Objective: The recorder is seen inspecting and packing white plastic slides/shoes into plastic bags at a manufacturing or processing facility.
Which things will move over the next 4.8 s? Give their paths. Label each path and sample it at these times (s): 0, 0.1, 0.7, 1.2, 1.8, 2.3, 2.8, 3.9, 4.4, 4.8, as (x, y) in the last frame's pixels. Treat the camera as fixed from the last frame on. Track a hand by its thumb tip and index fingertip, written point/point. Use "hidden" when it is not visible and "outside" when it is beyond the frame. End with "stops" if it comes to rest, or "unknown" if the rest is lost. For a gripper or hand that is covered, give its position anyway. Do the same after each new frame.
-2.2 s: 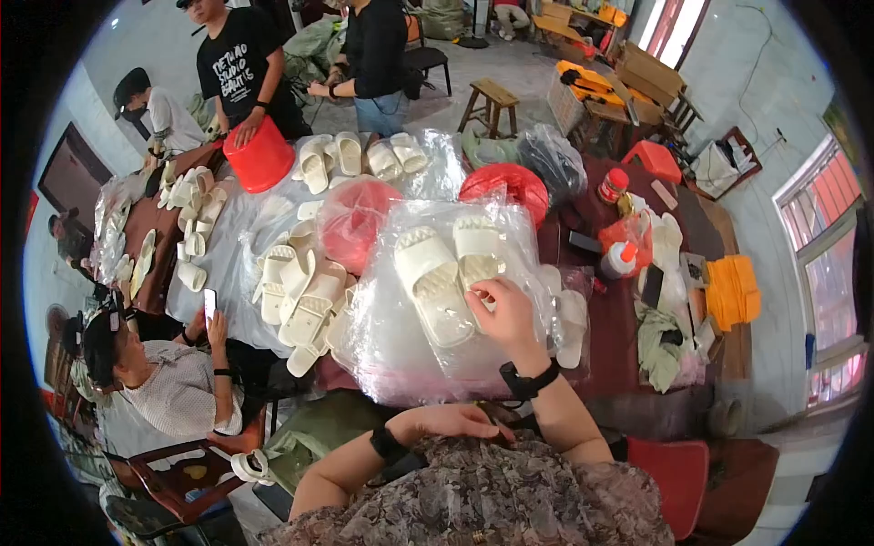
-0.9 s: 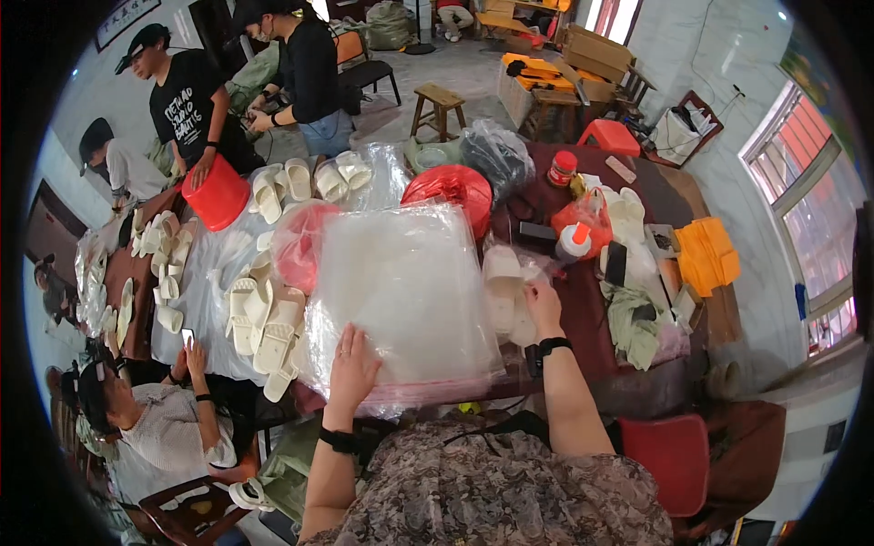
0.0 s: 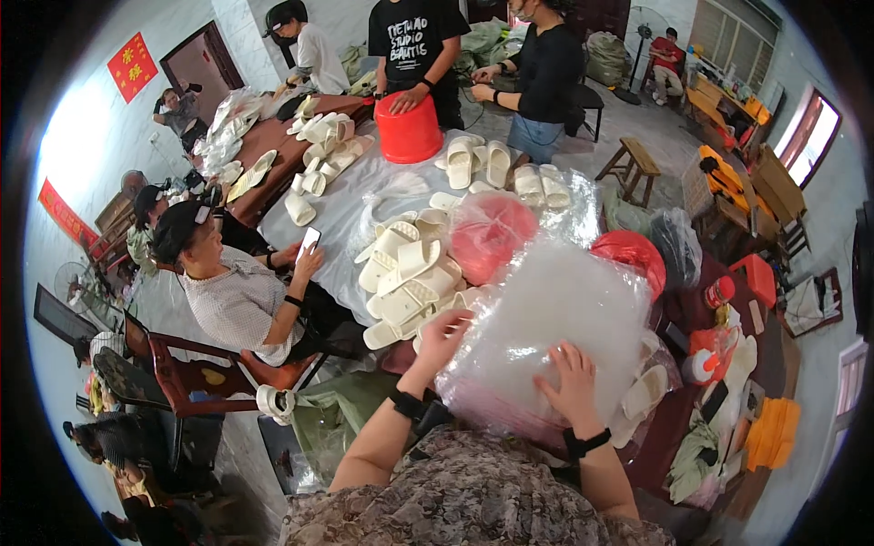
white plastic slide: hidden hidden (449, 317) (444, 275) (611, 347) (616, 353) (616, 352) (597, 339) (604, 339) (635, 343)
white plastic slide: hidden hidden hidden (405, 269) (563, 327) (572, 321) (567, 320) (549, 314) (555, 322) (590, 340)
left hand: (470, 328)/(470, 317) (434, 309)/(433, 304) (429, 321)/(423, 312) (384, 301)/(395, 288) (571, 386)/(572, 365) (541, 363)/(528, 323) (541, 341)/(521, 325) (530, 361)/(515, 333) (514, 389)/(527, 348) (526, 397)/(543, 351)
right hand: (539, 378)/(555, 350) (539, 379)/(555, 352) (540, 380)/(555, 352) (548, 370)/(561, 347) (611, 357)/(617, 332) (610, 361)/(628, 349) (614, 361)/(632, 349) (561, 327)/(577, 334) (580, 321)/(592, 329) (613, 343)/(617, 359)

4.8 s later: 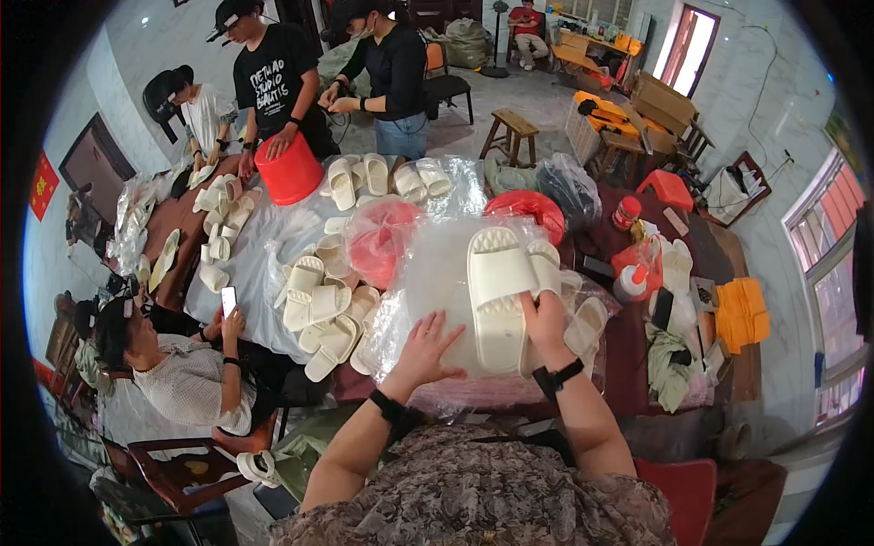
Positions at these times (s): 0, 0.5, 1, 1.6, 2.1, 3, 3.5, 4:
white plastic slide: (544, 284) (523, 356) (538, 347) (604, 330) (533, 365) (531, 331) (498, 285) (491, 299)
white plastic slide: (500, 298) (491, 400) (500, 384) (562, 348) (502, 413) (483, 371) (451, 286) (440, 290)
clear plastic bag: (444, 300) (478, 288) (477, 290) (469, 294) (478, 284) (471, 291) (469, 300) (472, 303)
left hand: (463, 371)/(461, 324) (462, 325)/(464, 309) (458, 322)/(457, 309) (488, 376)/(490, 322) (486, 325)/(498, 319) (508, 360)/(540, 341) (500, 381)/(531, 363) (444, 357)/(419, 315)
right hand: (522, 292)/(534, 305) (521, 392)/(520, 373) (528, 383)/(535, 373) (587, 358)/(595, 352) (536, 407)/(532, 379) (505, 363)/(515, 359) (468, 276)/(482, 282) (488, 425)/(472, 411)

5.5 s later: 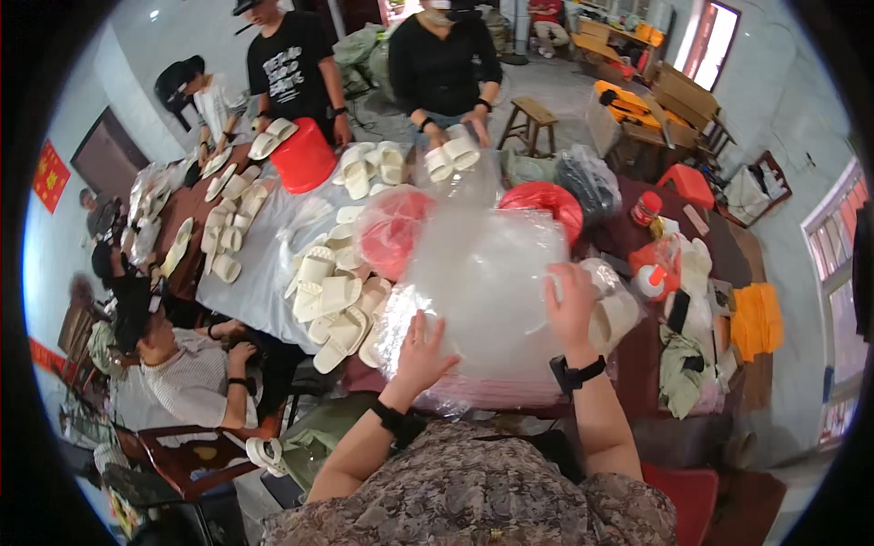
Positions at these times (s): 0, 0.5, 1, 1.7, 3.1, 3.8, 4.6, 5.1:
white plastic slide: (328, 298) (328, 298) (343, 296) (308, 240) (502, 300) (514, 299) (520, 291) (541, 299)
white plastic slide: hidden hidden hidden (330, 291) (468, 334) (462, 322) (476, 313) (511, 335)
clear plastic bag: hidden hidden hidden hidden hidden hidden (485, 267) (466, 285)
left hand: (455, 358)/(438, 320) (401, 324)/(385, 302) (351, 296)/(331, 294) (274, 262)/(297, 241) (460, 333)/(447, 296) (446, 311)/(434, 286) (465, 333)/(442, 297) (475, 356)/(479, 321)
right hand: (563, 279)/(573, 266) (494, 347)/(504, 305) (497, 352)/(511, 308) (492, 347)/(504, 306) (541, 333)/(538, 306) (502, 325)/(510, 308) (495, 297)/(506, 301) (539, 318)/(541, 315)

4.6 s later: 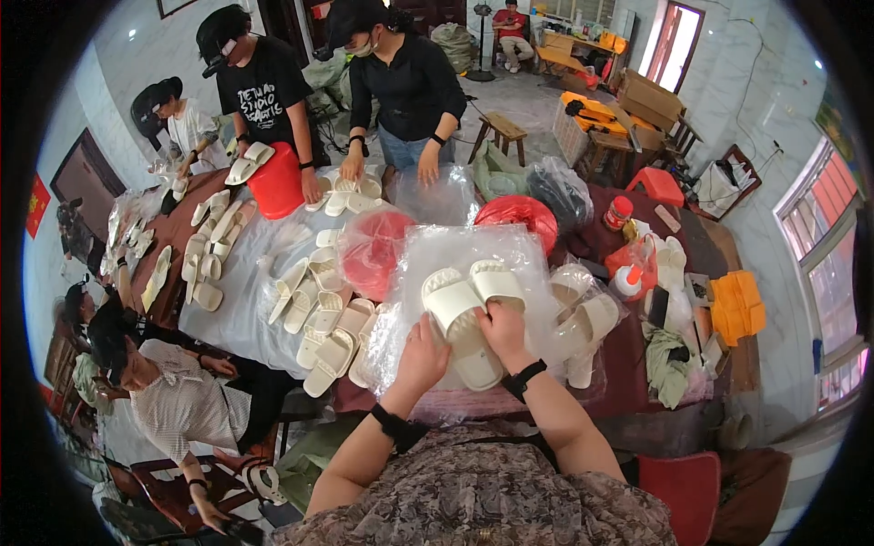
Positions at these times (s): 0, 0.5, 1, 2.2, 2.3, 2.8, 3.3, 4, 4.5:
white plastic slide: (501, 300) (523, 305) (534, 353) (503, 300) (507, 289) (498, 291) (500, 289) hidden hidden
white plastic slide: (460, 325) (498, 343) (511, 399) (458, 320) (461, 305) (453, 298) (453, 298) hidden hidden
clear plastic bag: (464, 280) (447, 300) (472, 290) (463, 303) (474, 300) (468, 305) (473, 300) (574, 304) (582, 300)
left hand: (450, 346)/(424, 313) (462, 368)/(463, 333) (471, 335)/(479, 315) (505, 373)/(527, 355) (503, 381)/(527, 365) (455, 360)/(447, 324) (455, 379)/(450, 333) (460, 384)/(439, 332) (465, 382)/(441, 332)
right hand: (477, 309)/(487, 312) (522, 324)/(524, 321) (528, 388)/(531, 381) (494, 315)/(494, 313) (481, 300)/(492, 302) (470, 387)/(464, 370) (469, 318)/(487, 298) (573, 306)/(582, 298) (486, 331)/(490, 294)

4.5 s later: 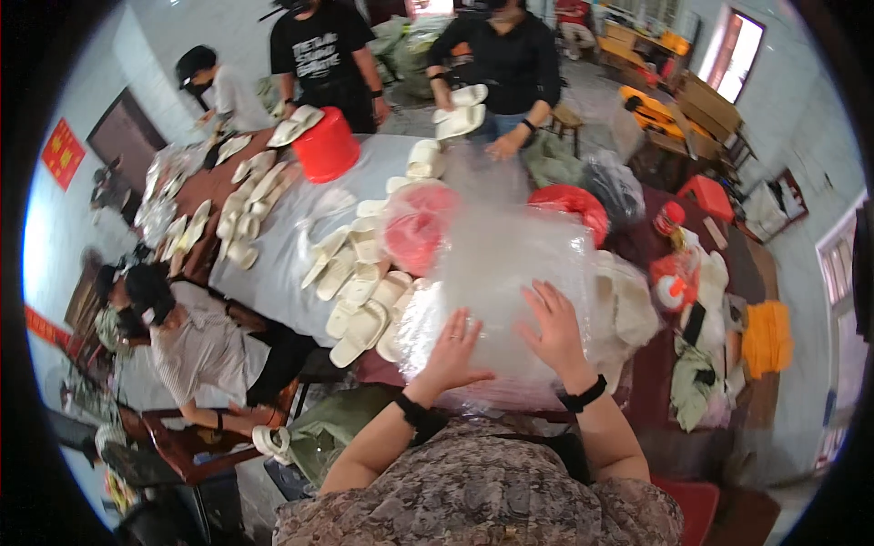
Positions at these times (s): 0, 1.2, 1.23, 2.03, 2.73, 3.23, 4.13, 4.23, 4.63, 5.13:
white plastic slide: (359, 334) (350, 320) (349, 318) (513, 255) (528, 296) (525, 303) (520, 310) stops
white plastic slide: hidden hidden hidden (453, 242) (482, 269) stops
stack of bagged white slides: hidden hidden hidden hidden hidden (617, 308) (599, 320) (592, 319) (596, 319) (600, 322)
left hand: (492, 373)/(476, 319) (339, 317)/(347, 317) (335, 314)/(344, 314) (488, 256)/(500, 242) (510, 338)/(504, 304) (506, 343)/(502, 308) (587, 337)/(554, 325) (579, 336)/(549, 325) (578, 344)/(552, 336) (591, 358)/(587, 366)
right hand: (522, 325)/(532, 288) (504, 361)/(515, 315) (504, 360)/(516, 315) (497, 355)/(512, 311) (506, 357)/(523, 332) (647, 304)/(673, 313) (603, 356)/(625, 364) (604, 356)/(622, 365) (612, 355)/(607, 358) (618, 356)/(610, 352)

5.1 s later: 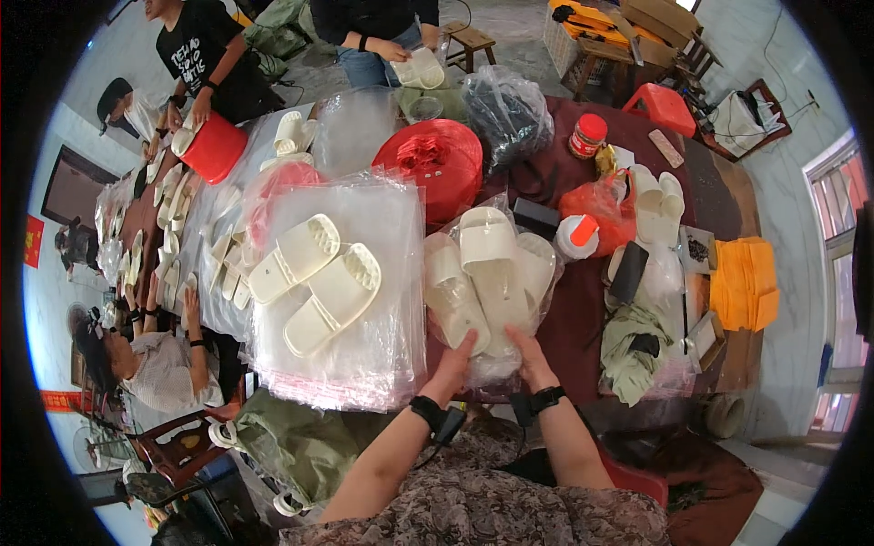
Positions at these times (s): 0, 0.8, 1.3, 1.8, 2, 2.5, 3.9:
stack of bagged white slides: (486, 283) (557, 377) (235, 446) (245, 468) (263, 460) (275, 461) (298, 453)
green woven sack: (300, 448) (300, 448) (300, 448) (300, 448) (300, 448) (300, 448) (233, 450)
left hand: (472, 331)/(478, 335) (506, 458)/(515, 441) (282, 514)/(280, 500) (263, 499)/(272, 497) (273, 489)/(285, 490) (297, 491)/(311, 484) (308, 413)/(308, 410)
right hand: (508, 327)/(507, 317) (555, 459)/(546, 437) (305, 509)/(304, 480) (275, 485)/(281, 483) (286, 478)/(298, 473) (291, 481)/(298, 449) (263, 444)/(251, 439)

